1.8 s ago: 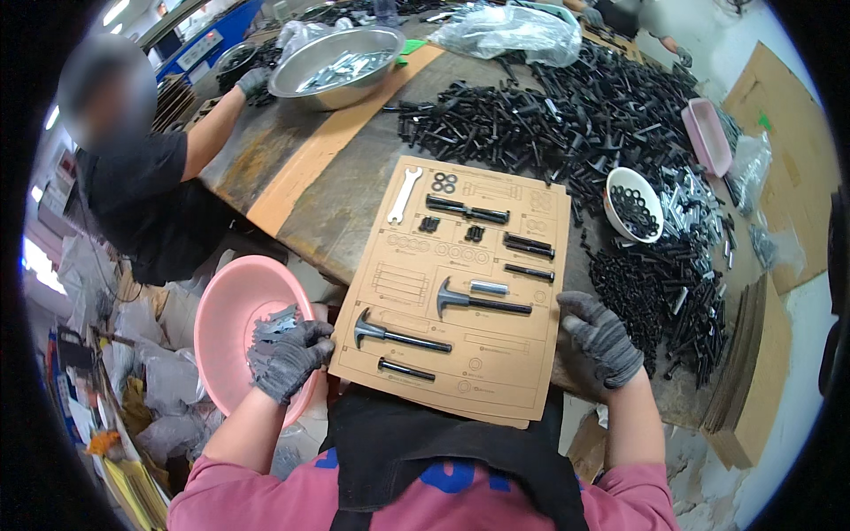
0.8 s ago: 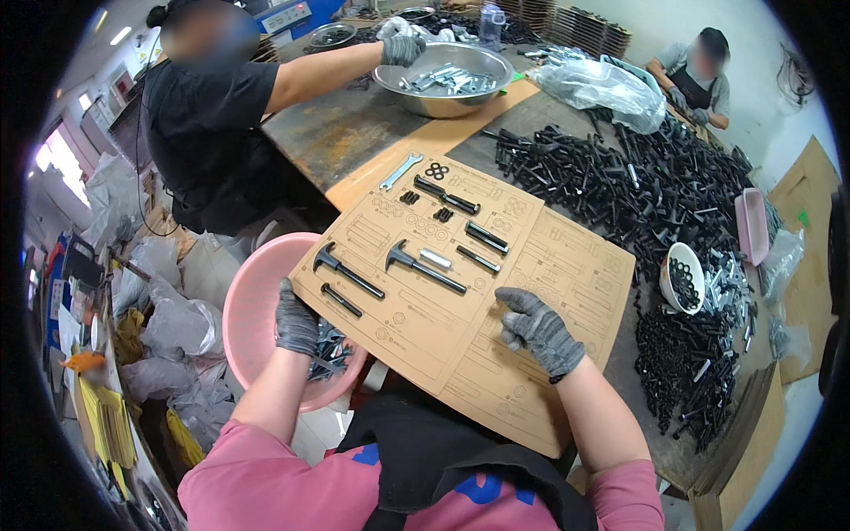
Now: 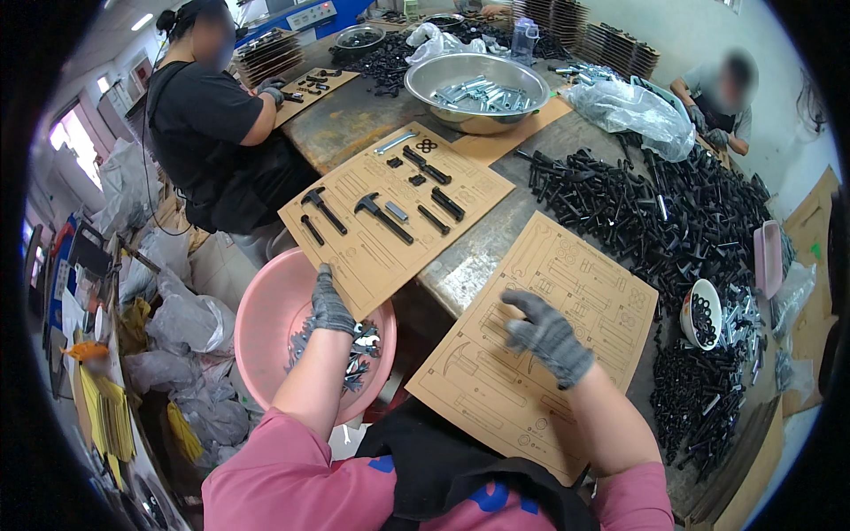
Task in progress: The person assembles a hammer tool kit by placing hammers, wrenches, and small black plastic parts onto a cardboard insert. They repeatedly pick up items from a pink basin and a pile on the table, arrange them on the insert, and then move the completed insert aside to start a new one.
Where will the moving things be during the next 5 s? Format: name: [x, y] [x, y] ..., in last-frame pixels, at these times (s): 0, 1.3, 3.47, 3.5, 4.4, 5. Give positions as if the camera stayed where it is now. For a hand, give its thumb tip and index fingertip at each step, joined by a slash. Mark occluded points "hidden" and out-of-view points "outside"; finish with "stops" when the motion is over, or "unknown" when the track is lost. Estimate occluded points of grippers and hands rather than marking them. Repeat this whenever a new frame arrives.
cardboard insert filled with hardware: [392, 212] [379, 187] stops
silver metal sleeve: hidden [718, 403] [576, 359] stops
left hand: [324, 261]/[346, 251] [504, 315]/[512, 289] [539, 338]/[554, 309] [539, 338]/[554, 309] unknown
right hand: [508, 321]/[506, 298] [688, 413]/[701, 401] [714, 327]/[724, 314] [716, 318]/[726, 305] [682, 249]/[682, 241] [685, 294]/[687, 286]

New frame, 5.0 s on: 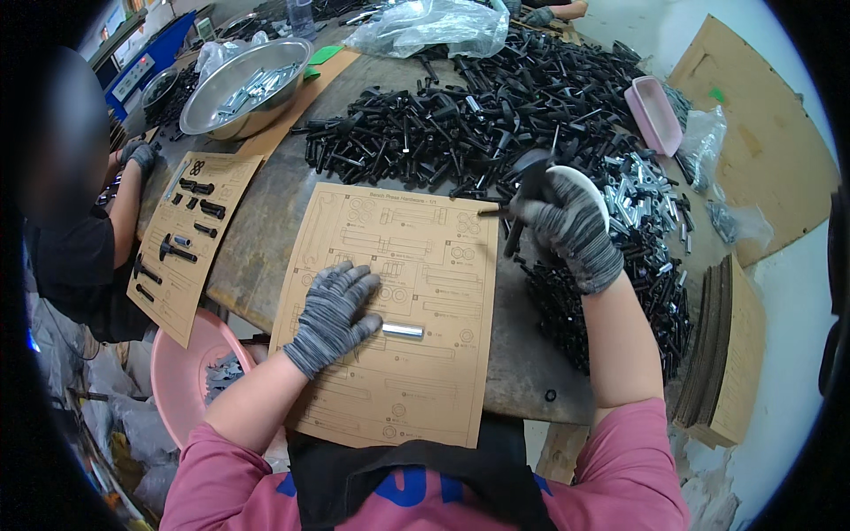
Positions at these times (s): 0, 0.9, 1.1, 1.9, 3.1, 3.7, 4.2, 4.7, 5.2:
black hammer-shaped bolt: [521, 212] [539, 328] [542, 330] [380, 345] [402, 349] stops
black hammer-shaped bolt: [499, 212] [395, 353] [401, 345] [326, 350] [329, 396] stops
left hand: [376, 318]/[374, 277] [354, 347]/[361, 320] [365, 344]/[366, 324] [330, 361]/[337, 332] [278, 354]/[275, 327] [265, 349]/[264, 330] [363, 338]/[373, 316] [590, 308]/[599, 285] [617, 299]/[609, 282]
right hand: [514, 202]/[518, 189] [514, 343]/[522, 329] [516, 343]/[523, 332] [392, 389]/[388, 361] [488, 357]/[494, 338] [450, 351]/[454, 339] [621, 351]/[626, 337] [637, 356]/[635, 347] [642, 361]/[640, 355]

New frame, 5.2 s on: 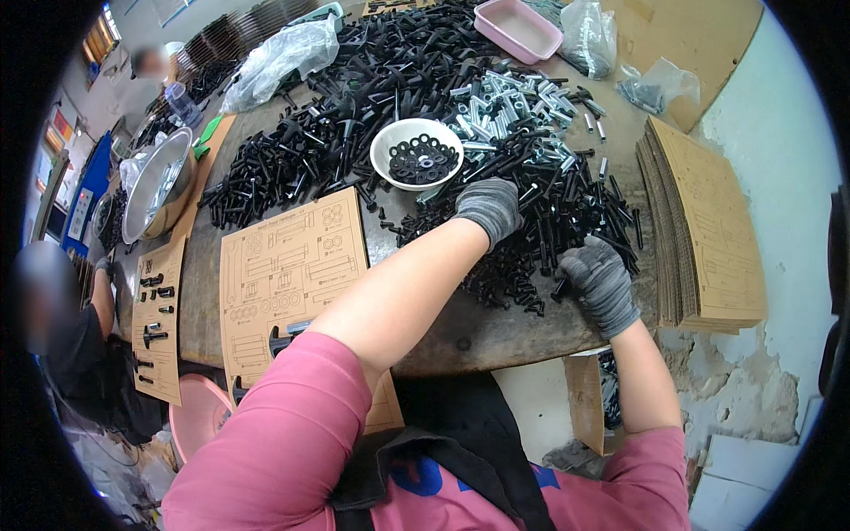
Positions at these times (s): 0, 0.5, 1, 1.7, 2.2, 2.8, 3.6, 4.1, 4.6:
pair of long black bolts: hidden hidden [340, 249] [330, 263] stops
black bolt: hidden hidden [489, 262] [320, 288] [337, 291] stops
black bolt: hidden hidden hidden hidden hidden [384, 263] [297, 416] [285, 418] [281, 423]
left hand: [517, 218]/[504, 206] [519, 223]/[505, 209] [329, 258]/[330, 247] [320, 270]/[330, 252] [329, 297]/[330, 279] [330, 301]/[334, 285] [328, 276]/[330, 246] [331, 276]/[333, 245] [326, 276]/[326, 245]
right hand: [574, 271]/[566, 266] [568, 292]/[559, 277] [482, 268]/[488, 248] [330, 293]/[321, 273] [360, 294]/[355, 271] [385, 274]/[383, 257] [302, 418]/[305, 406] [301, 425]/[310, 412] [307, 415]/[306, 396]

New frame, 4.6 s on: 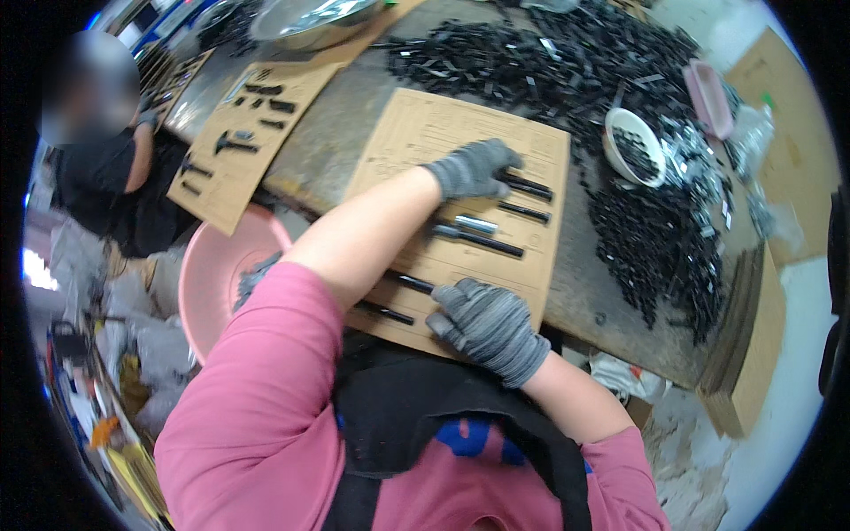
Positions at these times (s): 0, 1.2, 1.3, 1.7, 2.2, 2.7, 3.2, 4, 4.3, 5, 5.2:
bunch of small black screws: hidden [608, 249] [612, 245] [476, 162] [464, 164] [465, 161] [455, 165] [456, 170] [460, 171] stops
left hand: [503, 190]/[518, 163] [587, 255]/[593, 248] [591, 252]/[597, 245] [464, 162]/[475, 155] [462, 171]/[461, 154] [462, 171]/[466, 158] [453, 178]/[457, 163] [454, 186]/[455, 171] [457, 181]/[465, 165] stops
right hand: [436, 317]/[444, 296] [626, 284]/[631, 272] [630, 287]/[635, 272] [632, 265]/[634, 254] [613, 219]/[618, 210] [581, 174]/[582, 171] [479, 160]/[481, 156] [488, 168]/[484, 161] [499, 156]/[500, 153] [482, 190]/[483, 184] [495, 171]/[497, 165]

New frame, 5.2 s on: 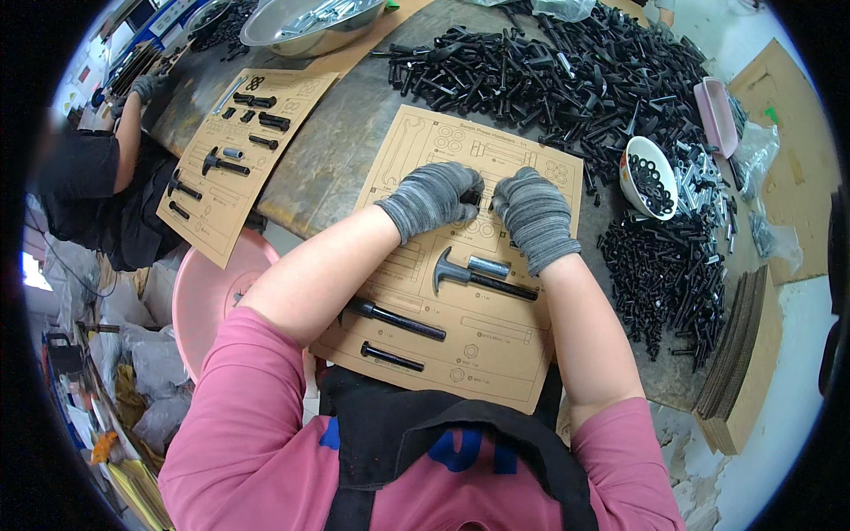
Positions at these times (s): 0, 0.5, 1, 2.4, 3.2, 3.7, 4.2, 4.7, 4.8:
bunch of small black screws: hidden hidden hidden [617, 240] [425, 175] [401, 160] [426, 187] stops
left hand: [470, 212]/[474, 192] [476, 213]/[483, 193] [485, 203]/[486, 177] [609, 239]/[618, 228] [416, 177]/[423, 162] [400, 161]/[405, 149] [417, 203]/[422, 174] [426, 200]/[432, 181] [425, 200]/[432, 181]
right hand: [505, 201]/[506, 193] [522, 191]/[526, 179] [642, 286]/[650, 272] [645, 269]/[648, 259] [484, 180]/[491, 177] [423, 175]/[427, 165] [457, 184]/[452, 180] [445, 183]/[450, 176] [444, 183]/[449, 176]

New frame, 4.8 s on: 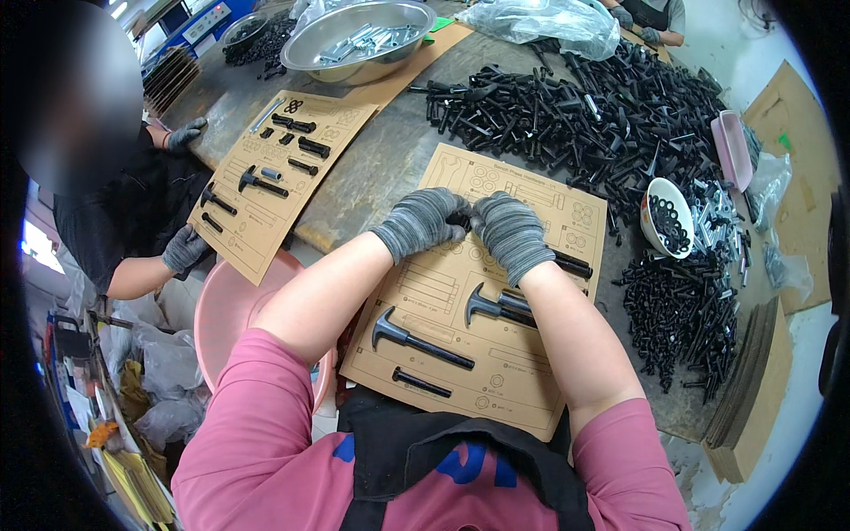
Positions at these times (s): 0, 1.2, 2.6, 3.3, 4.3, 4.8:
pair of short black bolts: hidden hidden [480, 187] [490, 207] stops
pair of short black bolts: hidden hidden [529, 204] [525, 220] stops
left hand: [458, 235]/[465, 217] [474, 147]/[472, 128] [469, 182]/[470, 172] [472, 211]/[487, 198] [284, 323]/[279, 309] [277, 311]/[276, 307]
right hand: [476, 220]/[481, 213] [518, 134]/[512, 125] [528, 211]/[528, 186] [531, 231]/[529, 213] [590, 268]/[588, 248] [576, 278]/[577, 256]

